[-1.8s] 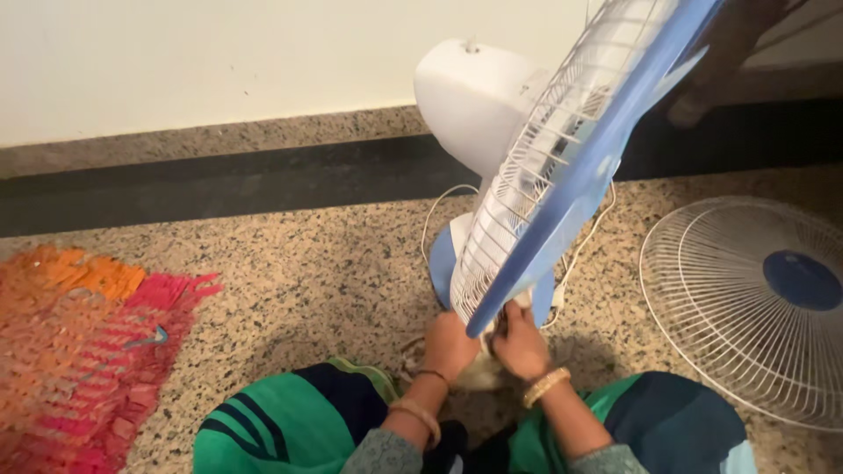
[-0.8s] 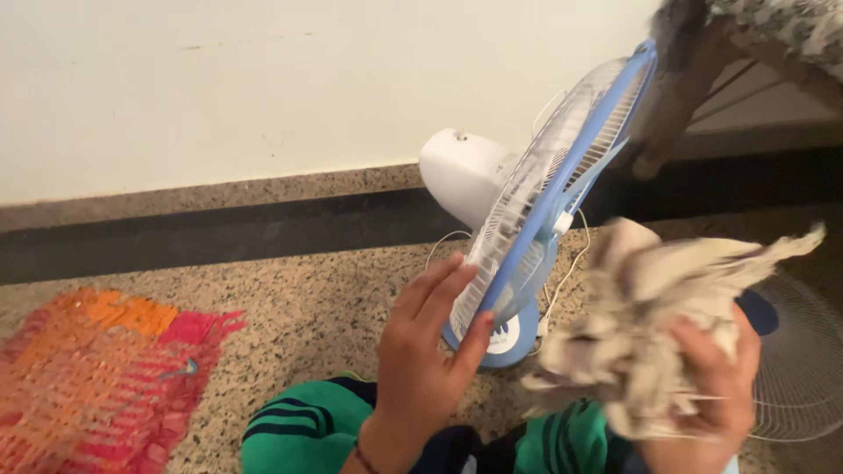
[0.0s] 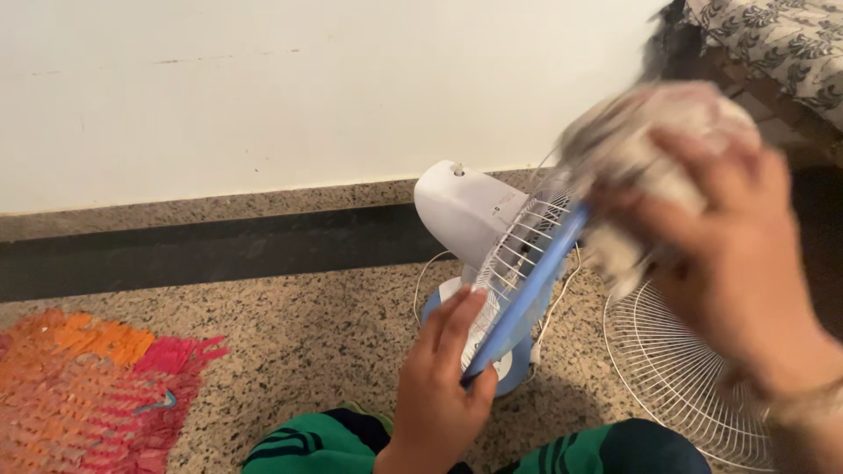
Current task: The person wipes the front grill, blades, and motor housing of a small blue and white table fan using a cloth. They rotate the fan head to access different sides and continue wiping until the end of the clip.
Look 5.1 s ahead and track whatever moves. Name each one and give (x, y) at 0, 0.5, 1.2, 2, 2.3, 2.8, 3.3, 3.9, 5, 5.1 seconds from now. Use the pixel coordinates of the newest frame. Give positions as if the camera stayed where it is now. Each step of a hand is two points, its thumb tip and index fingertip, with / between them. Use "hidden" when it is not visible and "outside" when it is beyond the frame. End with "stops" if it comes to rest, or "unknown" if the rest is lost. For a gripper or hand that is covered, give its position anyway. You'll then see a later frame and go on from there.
blue and white table fan: (520, 237) (511, 257) (513, 269) (514, 260) (497, 249) (474, 243) (479, 245) (465, 249) stops
beige striped cloth: (645, 165) (562, 244) (553, 245) (699, 182) (679, 191) (649, 158) (612, 195) (629, 256) (614, 244) (620, 250)
left hand: (486, 361)/(479, 289) (513, 295)/(495, 247) (503, 319)/(492, 252) (454, 297)/(464, 237) (395, 243)/(422, 205) (415, 198)/(401, 159) (497, 163)/(477, 154) (449, 159)/(437, 148) (494, 163)/(492, 159) (494, 164)/(492, 158)
right hand: (621, 234)/(609, 192) (578, 310)/(540, 236) (548, 300)/(517, 252) (704, 175)/(713, 112) (695, 202)/(687, 138) (669, 156)/(645, 84) (619, 167)/(611, 120) (647, 239)/(644, 189) (634, 217)/(632, 176) (646, 224)/(644, 189)

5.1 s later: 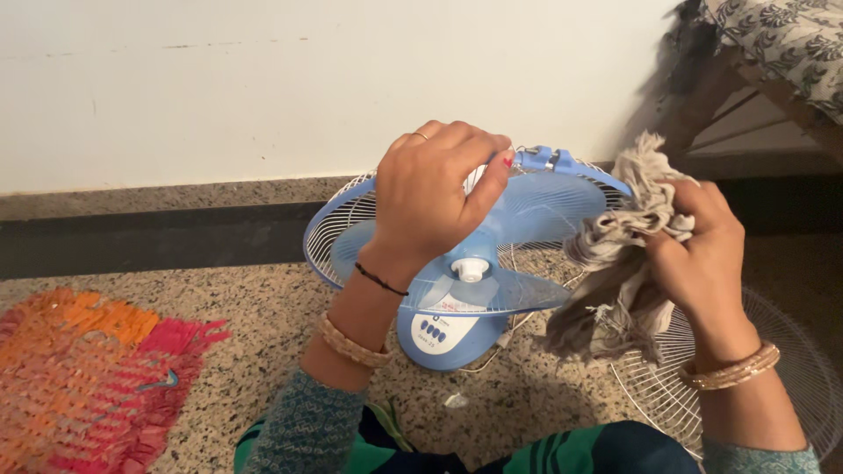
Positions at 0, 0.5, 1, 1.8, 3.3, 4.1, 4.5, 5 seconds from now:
beige striped cloth: (626, 250) (603, 211) (607, 210) (586, 189) (616, 306) (602, 226) (627, 288) (599, 340)
left hand: (505, 158)/(503, 153) (517, 170)/(506, 157) (515, 171)/(503, 156) (515, 169)/(503, 156) (462, 136)/(457, 111) (559, 228)/(569, 199) (574, 222)/(574, 206) (581, 219)/(567, 211)
right hand: (653, 225)/(653, 191) (608, 207)/(608, 165) (603, 201)/(615, 167) (587, 197)/(594, 157) (631, 294)/(647, 277) (585, 243)/(601, 204) (625, 290)/(648, 266) (621, 342)/(633, 322)

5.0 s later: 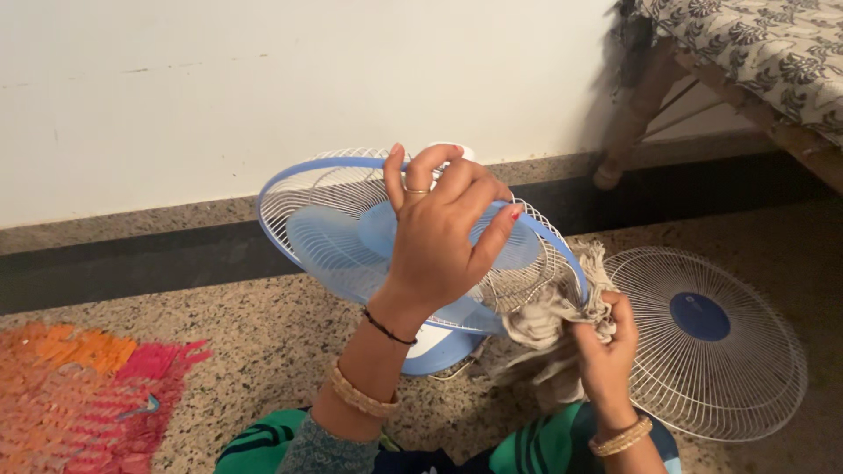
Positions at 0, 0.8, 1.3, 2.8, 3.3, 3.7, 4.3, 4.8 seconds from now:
beige striped cloth: (560, 323) (572, 269) (580, 352) (583, 355) (519, 374) (506, 390) (524, 303) (522, 321)
left hand: (516, 212)/(505, 205) (500, 221)/(495, 185) (503, 207)/(446, 149) (494, 205)/(455, 158) (496, 205)/(455, 158) (497, 203)/(455, 156) (556, 396)/(506, 282) (518, 417)/(526, 392)
right hand: (580, 322)/(590, 303) (534, 196)/(512, 203) (588, 255)/(574, 269) (513, 283)/(507, 261) (487, 341)/(484, 323) (477, 370)/(476, 344) (539, 332)/(534, 305) (537, 322)/(530, 281)

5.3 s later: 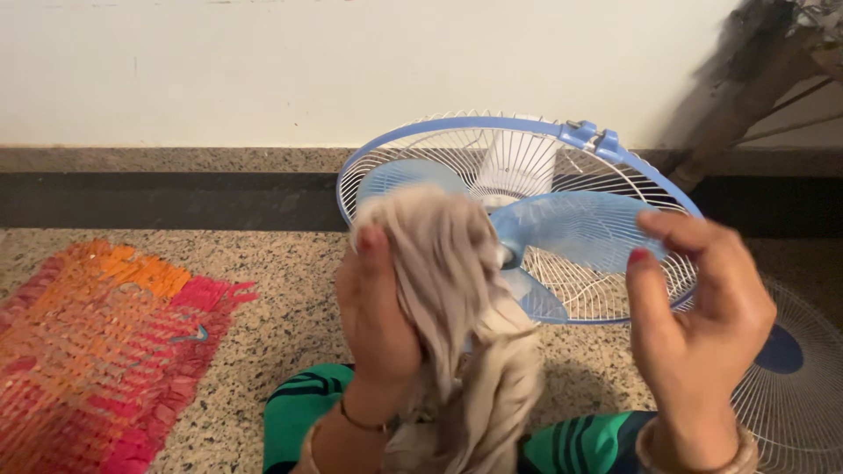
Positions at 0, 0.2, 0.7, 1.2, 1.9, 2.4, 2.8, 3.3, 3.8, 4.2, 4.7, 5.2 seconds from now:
beige striped cloth: (454, 309) (442, 195) (441, 200) (429, 193) (418, 219) (397, 248) (425, 193) (433, 205) (393, 241) (401, 234) (440, 206) (459, 195)
left hand: (372, 263)/(417, 249) (464, 184)/(473, 190) (442, 140)/(421, 147) (529, 160)/(492, 141) (395, 161)/(378, 148) (358, 185)/(353, 178) (483, 148)/(472, 146) (419, 166)/(415, 144) (364, 188)/(358, 180) (385, 179)/(383, 162) (450, 167)/(436, 153) (495, 169)/(487, 156)
right hand: (640, 253)/(648, 230) (618, 198)/(651, 155) (627, 163)/(627, 165) (622, 163)/(627, 164) (632, 169)/(636, 170) (633, 170)/(635, 170) (615, 178)/(623, 170) (631, 177)/(636, 175) (624, 179)/(642, 162) (628, 172)/(645, 153) (623, 166)/(644, 156) (616, 169)/(635, 158)

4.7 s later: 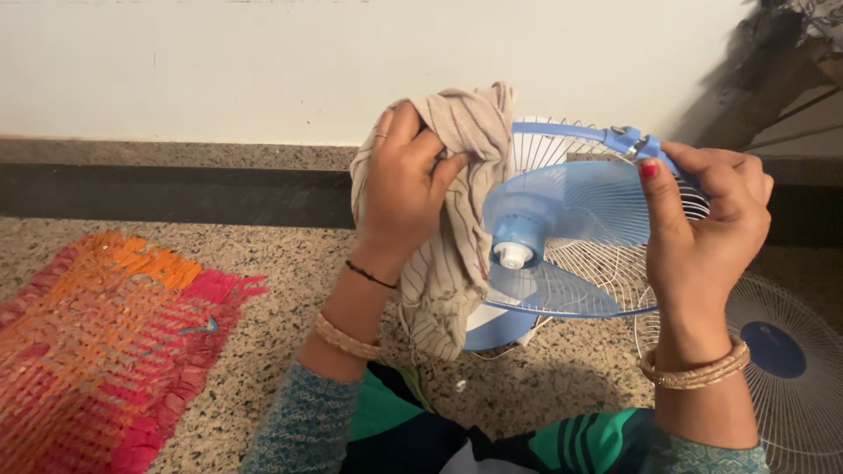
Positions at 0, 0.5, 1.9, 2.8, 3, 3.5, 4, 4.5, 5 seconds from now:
blue and white table fan: (522, 232) (525, 232) (515, 226) (517, 230) (513, 232) (507, 227) (501, 229) (501, 226) (510, 227)
beige striped cloth: (454, 198) (474, 187) (406, 272) (434, 187) (418, 207) (395, 243) (386, 260) (420, 164) (456, 151)
left hand: (465, 159)/(452, 145) (510, 161)/(503, 149) (374, 220)/(370, 230) (463, 163)/(451, 156) (407, 169)/(403, 167) (369, 209)/(367, 209) (363, 211)/(360, 209) (446, 158)/(446, 155) (504, 158)/(509, 148)
right hand: (640, 160)/(663, 150) (633, 163)/(653, 153) (572, 151)/(578, 133) (581, 153)/(575, 138) (585, 157)/(579, 142) (588, 169)/(576, 145) (595, 173)/(585, 146) (582, 159)/(565, 137) (591, 162)/(586, 141)

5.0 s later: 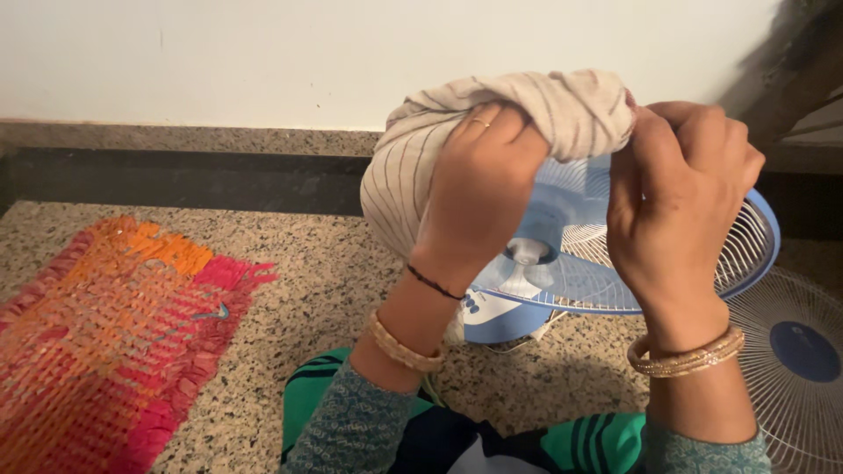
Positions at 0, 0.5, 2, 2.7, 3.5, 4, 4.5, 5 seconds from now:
beige striped cloth: (481, 145) (436, 174) (648, 285) (659, 335) (680, 174) (722, 242) (689, 191) (695, 215)
left hand: (534, 153)/(540, 142) (424, 153)/(433, 155) (630, 345)/(642, 298) (628, 323)/(651, 299) (629, 152)/(640, 104) (631, 151)/(637, 109) (635, 163)/(633, 118) (628, 153)/(622, 120)
right hand: (629, 158)/(625, 135) (616, 154)/(605, 131) (631, 302)/(734, 242) (655, 350)/(662, 278) (666, 187)/(689, 140) (719, 231)/(749, 213) (659, 207)/(703, 154) (693, 220)/(706, 190)

